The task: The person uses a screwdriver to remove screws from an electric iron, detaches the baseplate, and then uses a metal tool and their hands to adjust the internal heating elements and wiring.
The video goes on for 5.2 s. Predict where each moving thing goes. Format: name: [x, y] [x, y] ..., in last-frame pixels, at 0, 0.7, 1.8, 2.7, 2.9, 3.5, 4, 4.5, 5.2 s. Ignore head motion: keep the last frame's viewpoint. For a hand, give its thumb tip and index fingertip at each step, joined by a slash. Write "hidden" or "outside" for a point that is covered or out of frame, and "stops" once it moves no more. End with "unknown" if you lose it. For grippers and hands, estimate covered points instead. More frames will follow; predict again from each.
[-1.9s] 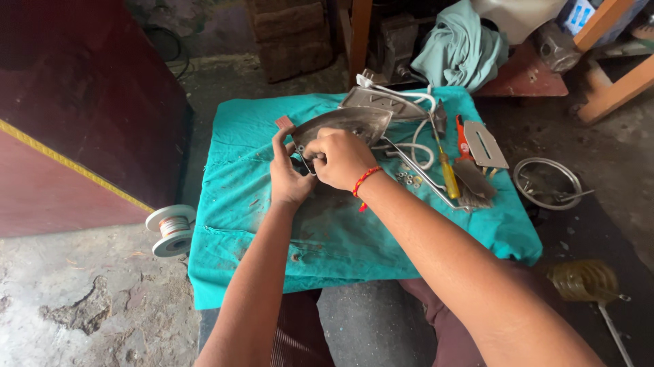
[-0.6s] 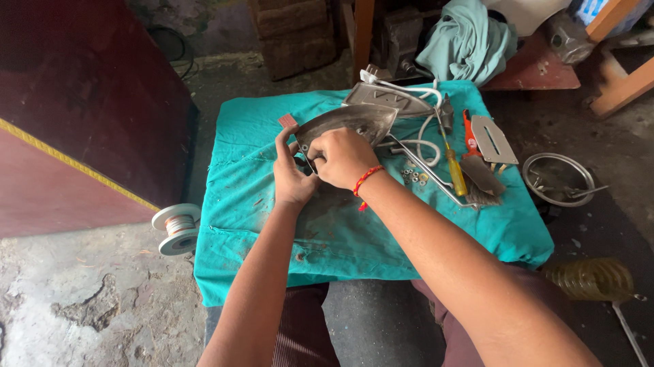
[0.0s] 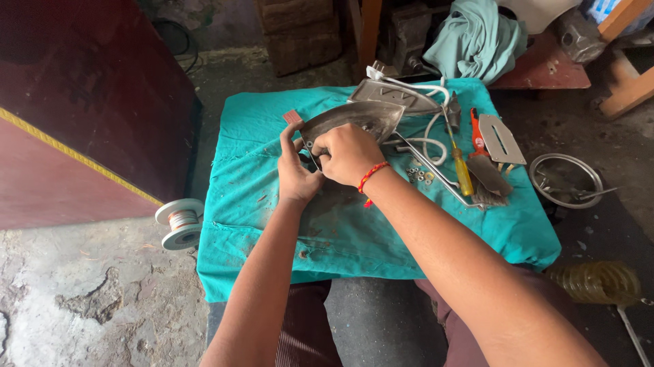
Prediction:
metal iron shell with black handle: [360, 117] [360, 117] [348, 126] [351, 128] [350, 129] [349, 129] [375, 117] stops
left hand: [328, 164]/[299, 121] [328, 165]/[300, 122] [334, 162]/[293, 116] [337, 161]/[295, 118] stops
right hand: [325, 157]/[316, 154] [322, 156]/[318, 153] [374, 153]/[385, 145] [371, 158]/[377, 158] [391, 148]/[391, 146] [421, 166]/[421, 164] [311, 138]/[309, 132] [314, 135]/[307, 129] [311, 142]/[305, 134]

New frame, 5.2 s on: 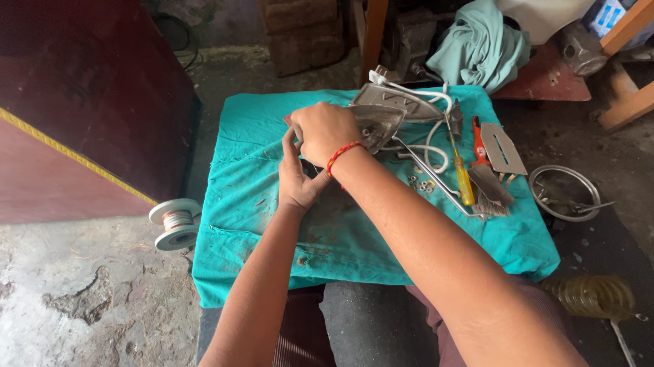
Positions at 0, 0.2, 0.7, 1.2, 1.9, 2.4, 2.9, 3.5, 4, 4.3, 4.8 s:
right hand: [310, 146]/[303, 138] [306, 141]/[301, 138] [315, 142]/[308, 138] [314, 143]/[309, 137] [316, 143]/[311, 135] [314, 144]/[309, 137] [316, 138]/[310, 133] [314, 142]/[310, 134] [317, 143]/[311, 133] [315, 143]/[310, 135] [315, 129]/[312, 133]

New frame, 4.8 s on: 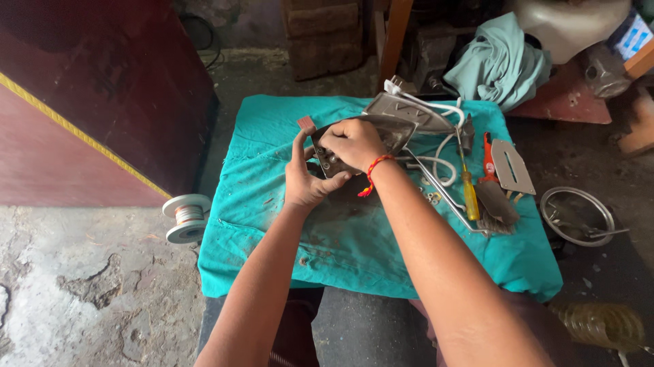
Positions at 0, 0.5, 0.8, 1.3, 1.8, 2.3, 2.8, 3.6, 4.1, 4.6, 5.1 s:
metal iron shell with black handle: [386, 131] [387, 132] [387, 133] [388, 132] [387, 131] [358, 139] stops
silver wrench: hidden hidden hidden hidden hidden hidden [423, 145] [449, 157] [493, 185] stops
right hand: [327, 137]/[323, 140] [315, 136]/[324, 139] [315, 134]/[326, 139] [314, 133]/[329, 139] [309, 131]/[327, 141] [414, 133]/[416, 129] [423, 150]/[426, 153] [450, 158]/[456, 159] [425, 190]/[420, 187] [438, 181]/[439, 176] [440, 183]/[432, 181]

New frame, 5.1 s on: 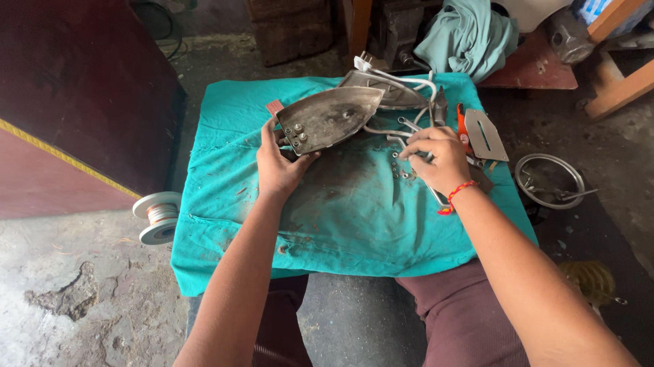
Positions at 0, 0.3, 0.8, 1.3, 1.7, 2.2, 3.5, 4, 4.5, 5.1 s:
right hand: [412, 157]/[404, 155] [400, 166]/[394, 163] [401, 153]/[401, 151] [406, 154]/[406, 152] [424, 143]/[421, 143] [409, 154]/[407, 152] [380, 115]/[380, 113] [345, 114]/[345, 114] [346, 117]/[347, 116] [356, 89]/[353, 83]

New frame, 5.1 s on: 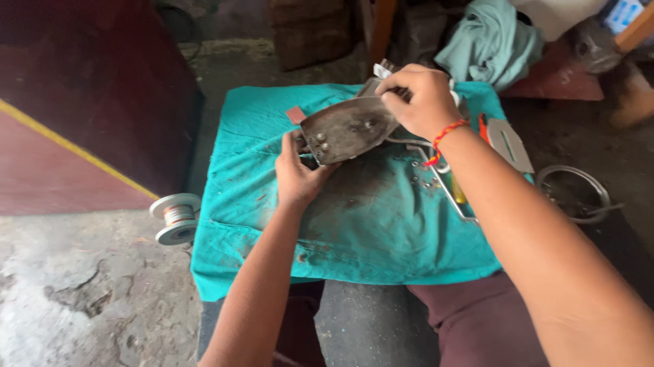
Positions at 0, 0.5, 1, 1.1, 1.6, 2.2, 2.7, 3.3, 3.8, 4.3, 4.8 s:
silver wrench: [468, 154] [450, 144] [497, 151] stops
small metal nut: hidden hidden hidden hidden [424, 185] [366, 125] hidden hidden [366, 123] stops
right hand: [382, 97]/[379, 91] [448, 155]/[453, 167] [436, 189]/[434, 184] [435, 188]/[432, 184] [436, 188]/[430, 182] [373, 120]/[374, 116] [373, 127]/[372, 123] [367, 127]/[369, 124] [395, 86]/[384, 92] [372, 121]/[368, 115] [374, 122]/[365, 119]

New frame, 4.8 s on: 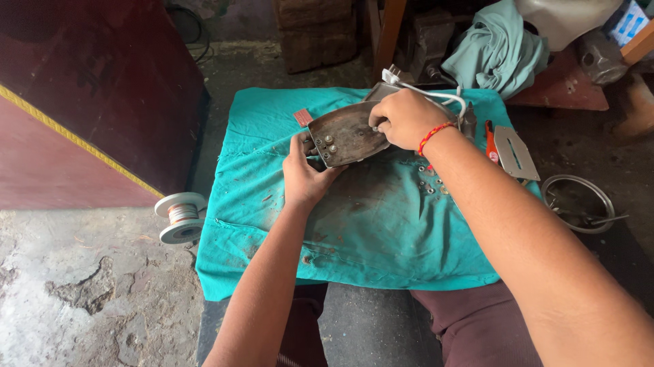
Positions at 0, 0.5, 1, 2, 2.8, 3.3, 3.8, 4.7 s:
silver wrench: [521, 160] [521, 160] [521, 160] [521, 160] [521, 160] [521, 160] [457, 147] [470, 158]
right hand: [383, 127]/[374, 124] [379, 131]/[384, 130] [362, 117]/[386, 123] [377, 129]/[385, 130] [373, 119]/[379, 125] [421, 124]/[433, 128] [444, 156]/[441, 143] [444, 157]/[439, 145]

